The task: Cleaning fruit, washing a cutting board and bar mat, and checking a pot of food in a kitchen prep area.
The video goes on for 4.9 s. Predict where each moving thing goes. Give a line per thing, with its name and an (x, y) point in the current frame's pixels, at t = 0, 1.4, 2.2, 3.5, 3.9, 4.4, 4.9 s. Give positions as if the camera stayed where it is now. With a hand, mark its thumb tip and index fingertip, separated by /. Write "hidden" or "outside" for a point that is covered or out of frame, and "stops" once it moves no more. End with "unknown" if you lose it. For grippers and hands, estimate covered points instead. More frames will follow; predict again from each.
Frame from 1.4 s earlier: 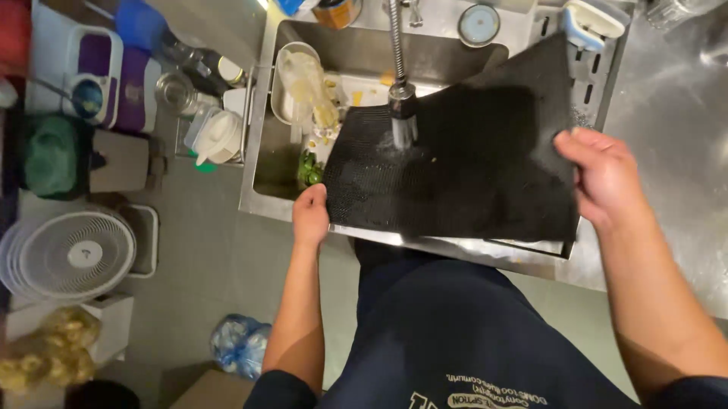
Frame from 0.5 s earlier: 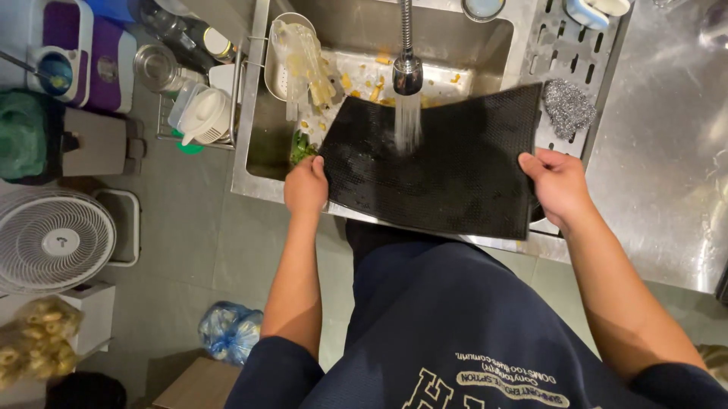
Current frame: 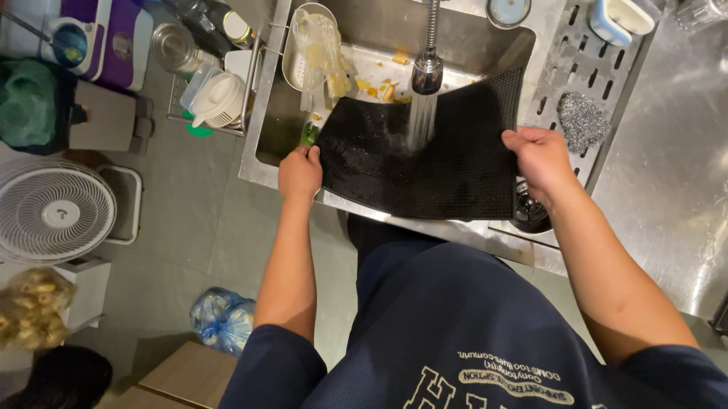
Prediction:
black rubber bar mat: (419, 157) (457, 157) (491, 154) (486, 154) (475, 151) (445, 148) (462, 147)
left hand: (314, 146)/(310, 151) (335, 148)/(334, 152) (367, 142)/(366, 147) (358, 142)/(360, 148) (350, 136)/(351, 139) (326, 128)/(329, 127) (335, 129)/(337, 128)
right hand: (506, 134)/(497, 141) (553, 138)/(547, 146) (604, 131)/(594, 133) (606, 132)/(597, 132) (591, 135)/(581, 138) (550, 144)/(543, 146) (579, 136)/(574, 133)

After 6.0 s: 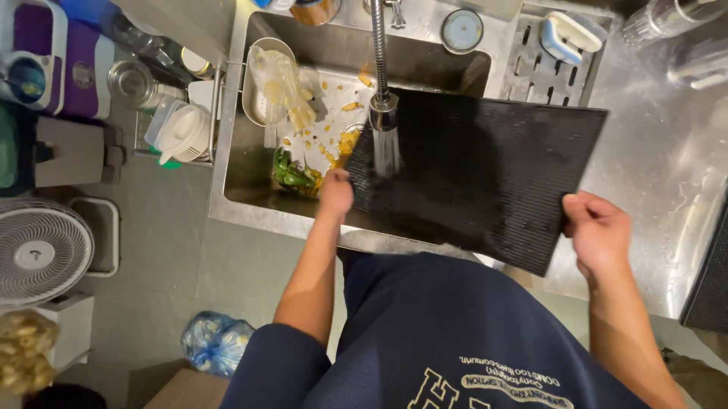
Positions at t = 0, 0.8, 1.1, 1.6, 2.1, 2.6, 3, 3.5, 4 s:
black rubber bar mat: (469, 176) (481, 169) (554, 163) (565, 167) (537, 195) (572, 280) (677, 376) (674, 389) (689, 402)
chrome tap handle: (397, 14) (397, 14) (397, 14) (397, 14) outside outside stops
left hand: (344, 177)/(347, 173) (348, 173)/(352, 174) (375, 172)/(375, 166) (375, 7)/(381, 5) outside (357, 8)/(368, 4) (447, 173)/(451, 180) (650, 271)/(641, 253) outside
right hand: (570, 197)/(564, 199) (594, 167)/(593, 160) (647, 166)/(645, 158) (652, 222)/(652, 214) (589, 268)/(593, 258) (623, 333)/(622, 314) outside outside outside

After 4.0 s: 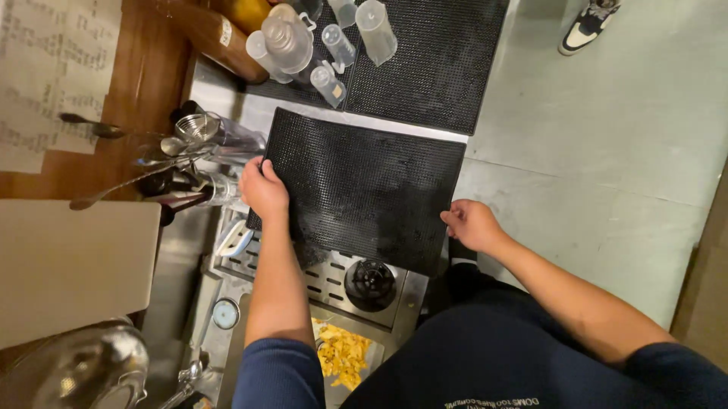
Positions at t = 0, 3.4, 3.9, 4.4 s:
left hand: (267, 159)/(261, 158) (471, 81)/(469, 77) (453, 50)/(448, 54) (460, 53)/(457, 56)
right hand: (443, 213)/(451, 222) outside outside outside

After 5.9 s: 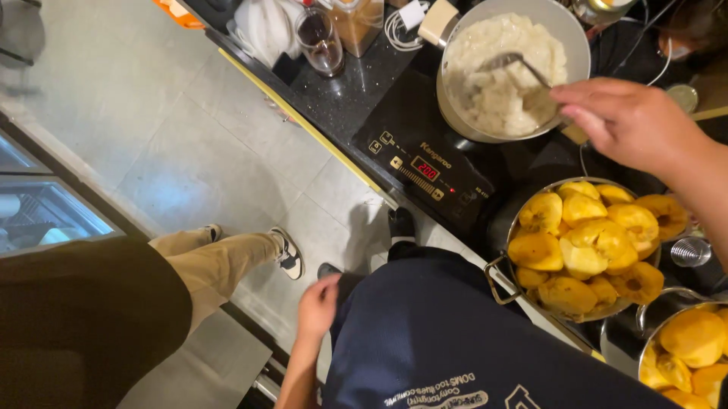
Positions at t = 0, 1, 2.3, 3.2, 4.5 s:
pot with cream handles holding white food: (514, 68) (538, 121) (342, 210) outside outside
long metal slotted spoon: (532, 73) (596, 133) (596, 133) (596, 133) outside
left hand: (333, 284)/(337, 276) (433, 89)/(416, 69) (260, 281)/(261, 264) outside outside
right hand: (563, 120)/(550, 103) (629, 154)/(611, 156) (445, 117)/(448, 117) outside outside

